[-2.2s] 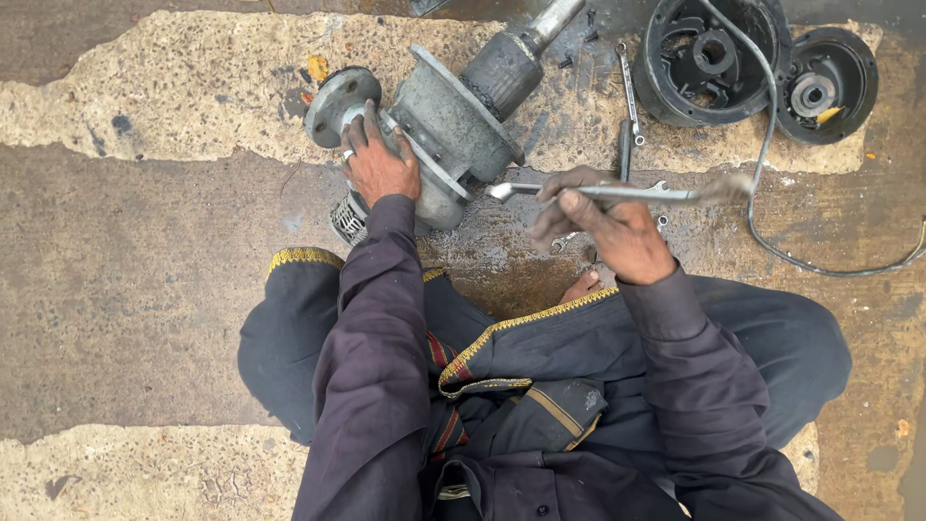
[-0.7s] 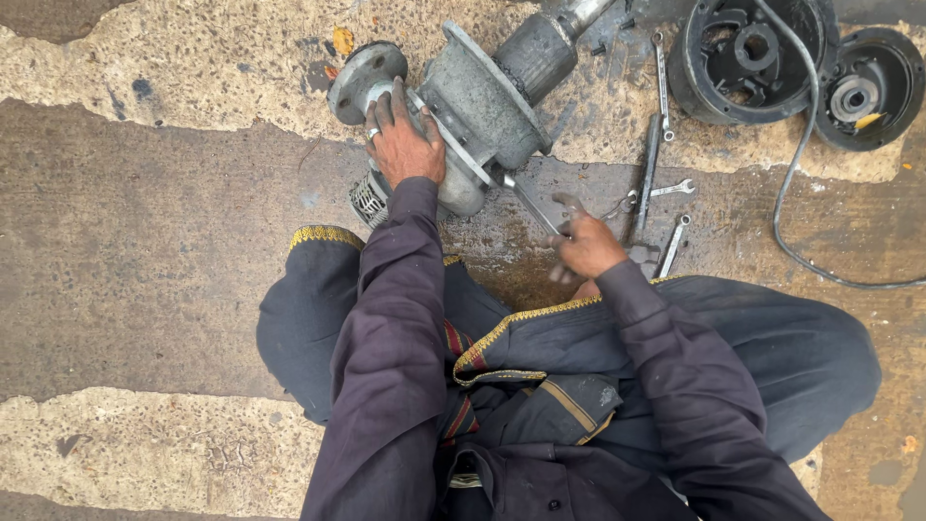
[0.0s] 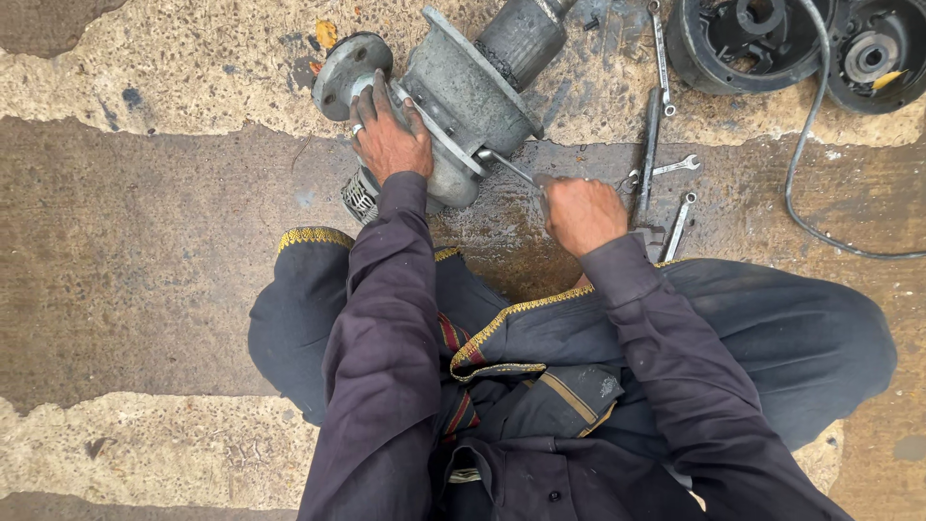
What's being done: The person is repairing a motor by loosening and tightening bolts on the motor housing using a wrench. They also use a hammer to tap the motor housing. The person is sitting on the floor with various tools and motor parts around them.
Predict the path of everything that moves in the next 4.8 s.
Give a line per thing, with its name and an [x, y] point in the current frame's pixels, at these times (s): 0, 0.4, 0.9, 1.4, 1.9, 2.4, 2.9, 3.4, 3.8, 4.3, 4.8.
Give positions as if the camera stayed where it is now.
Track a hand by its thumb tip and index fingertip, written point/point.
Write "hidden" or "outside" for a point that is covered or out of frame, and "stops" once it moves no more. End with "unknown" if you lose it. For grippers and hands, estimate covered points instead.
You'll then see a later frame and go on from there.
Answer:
large silver double-ended ring wrench: [535, 182] [555, 180] [543, 191] [463, 151] [490, 152] [535, 122] [519, 107] [498, 10] outside [485, 3] [481, 55]
left hand: [402, 92]/[365, 55] [436, 74]/[403, 35] [397, 65]/[358, 24] [298, 2]/outside outside outside outside outside outside outside outside
right hand: [546, 201]/[536, 179] [564, 214]/[560, 172] [528, 201]/[555, 215] [479, 181]/[491, 172] [497, 176]/[517, 161] [529, 125]/[547, 123] [508, 117]/[517, 105] outside outside outside [500, 60]/[519, 71]

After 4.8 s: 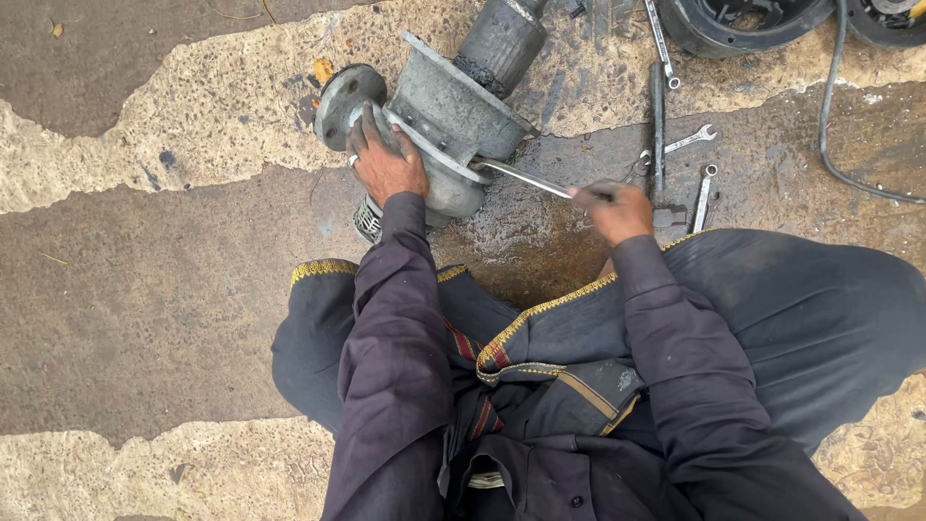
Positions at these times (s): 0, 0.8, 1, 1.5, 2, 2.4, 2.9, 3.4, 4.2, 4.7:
large silver double-ended ring wrench: [553, 188] [533, 186] [531, 193] [540, 191] [532, 175] [558, 181] [547, 175] [546, 179] [540, 173] [546, 178]
left hand: [398, 129]/[365, 101] [397, 122]/[363, 94] [399, 119]/[367, 94] [404, 127]/[369, 100] [405, 110]/[373, 83] [410, 118]/[377, 91] [410, 116]/[379, 90] [413, 117]/[380, 89] [405, 105]/[374, 77] [413, 110]/[382, 81]
right hand: [567, 194]/[578, 191] [538, 198]/[538, 192] [545, 206]/[543, 192] [539, 206]/[544, 186] [523, 170]/[528, 163] [567, 172]/[567, 198] [545, 180]/[556, 190] [544, 190]/[553, 172] [541, 172]/[551, 189] [540, 187]/[548, 188]

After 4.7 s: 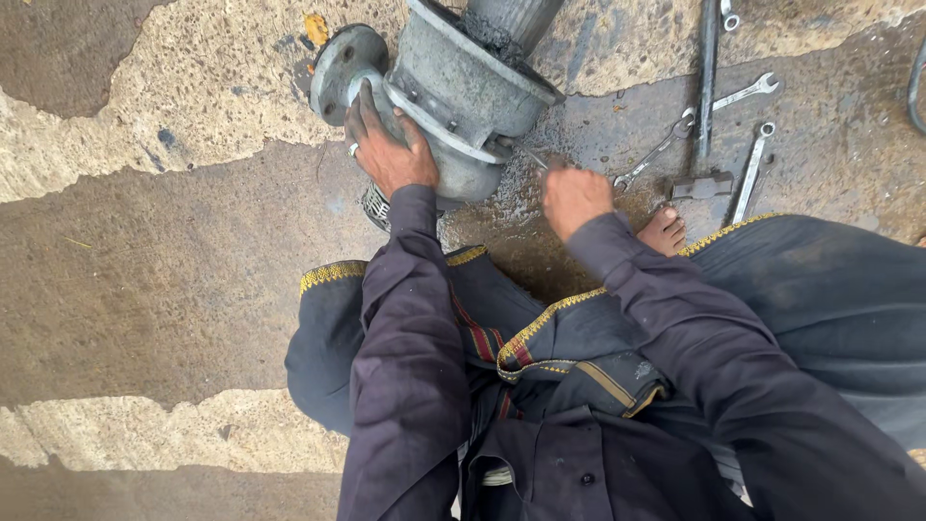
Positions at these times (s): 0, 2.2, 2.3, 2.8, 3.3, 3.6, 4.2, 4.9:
large silver double-ended ring wrench: [553, 171] outside outside [917, 153] [858, 194] [849, 186] stops
medium silver double-ended ring wrench: [751, 175] [751, 175] [751, 175] [751, 175] [751, 175] [751, 175] outside [605, 153]
left hand: [399, 110]/[361, 80] [429, 77]/[391, 52] [431, 71]/[393, 46] [475, 52]/[418, 33] [472, 78]/[413, 48] [472, 79]/[411, 49] [429, 112]/[386, 100] [422, 105]/[374, 81]
right hand: [547, 181]/[555, 180] outside outside [900, 177]/[891, 172] [851, 216]/[846, 209] [807, 196]/[829, 186] outside [598, 201]/[591, 155]

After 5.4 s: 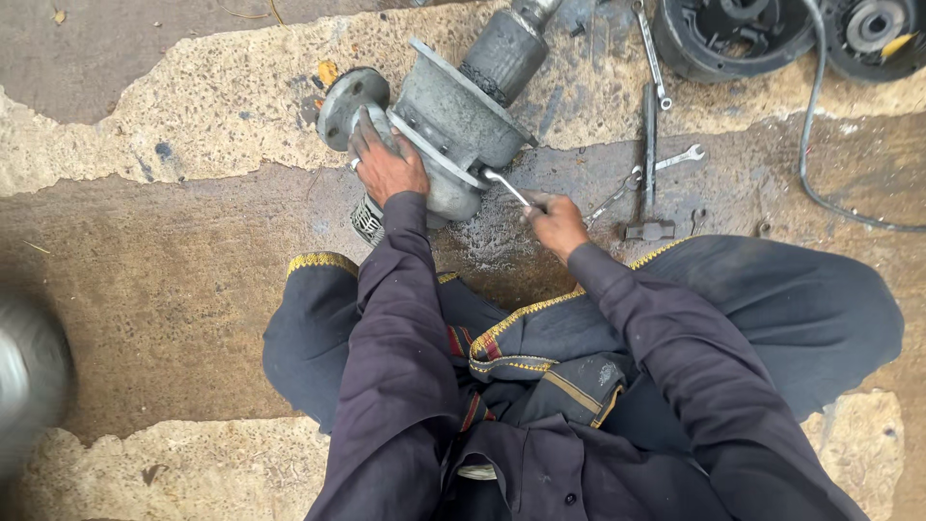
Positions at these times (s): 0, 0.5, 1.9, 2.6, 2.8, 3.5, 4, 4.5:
medium silver double-ended ring wrench: [527, 203] [514, 190] [505, 195] [534, 199] [524, 195] [513, 205] [514, 209] [505, 206]
left hand: [398, 130]/[355, 101] [394, 127]/[356, 101] [393, 136]/[357, 110] [396, 135]/[361, 110] [399, 135]/[364, 110] [398, 136]/[361, 110] [389, 132]/[353, 107] [423, 163]/[404, 151]
right hand: [522, 206]/[512, 186] [511, 192]/[504, 178] [505, 206]/[508, 195] [523, 209]/[521, 199] [520, 211]/[527, 212] [517, 227]/[512, 192] [522, 251]/[516, 203] [521, 240]/[515, 200]

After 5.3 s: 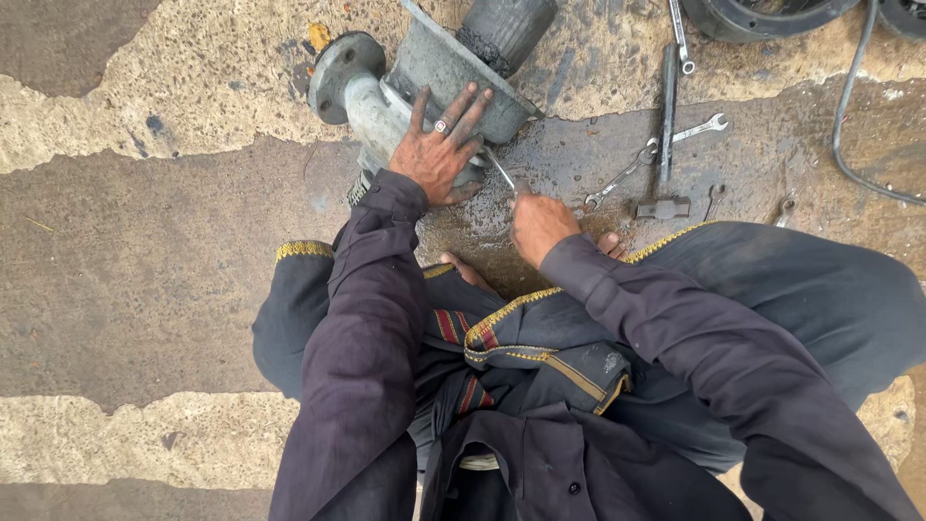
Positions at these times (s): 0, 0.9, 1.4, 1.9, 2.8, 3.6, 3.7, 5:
right hand: [517, 213]/[523, 196] [508, 192]/[523, 202] [509, 201]/[521, 199] [510, 211]/[530, 196] [499, 223]/[527, 216] [521, 217]/[536, 216] [522, 219]/[535, 216] [523, 230]/[532, 218]

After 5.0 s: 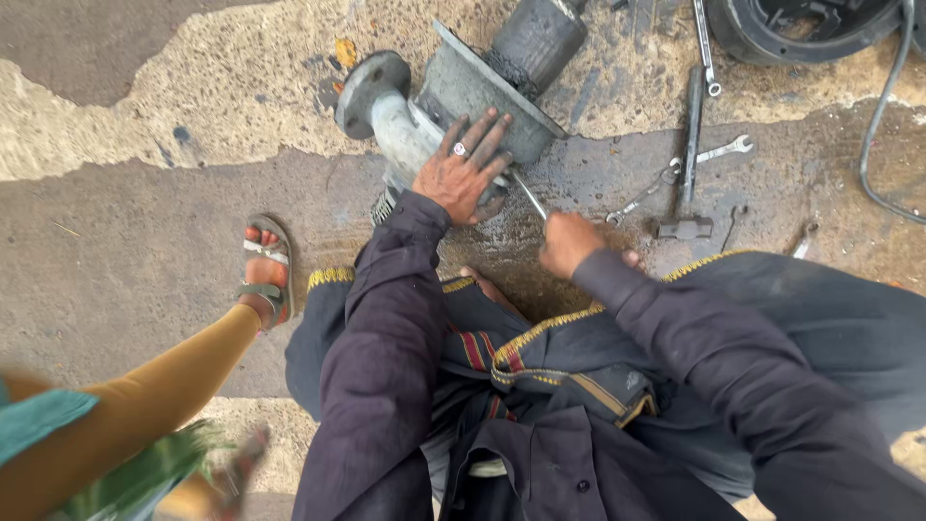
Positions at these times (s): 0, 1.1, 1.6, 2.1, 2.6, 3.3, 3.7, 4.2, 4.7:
medium silver double-ended ring wrench: [540, 208] [533, 220] [536, 222] [535, 203] [536, 196] [730, 124] [741, 230] [734, 267] [734, 267]
left hand: [501, 204]/[507, 156] [505, 213]/[525, 186] [505, 210]/[528, 189] [496, 171]/[513, 130] [480, 151]/[489, 106] [486, 145]/[492, 99] [491, 145]/[497, 106] stops
right hand: [550, 246]/[559, 233] [541, 254]/[545, 244] [539, 255]/[547, 243] [543, 226]/[547, 214] [541, 214]/[542, 212] [751, 144]/[781, 131] [765, 243]/[767, 250] [746, 298]/[733, 304] [687, 398]/[659, 421]

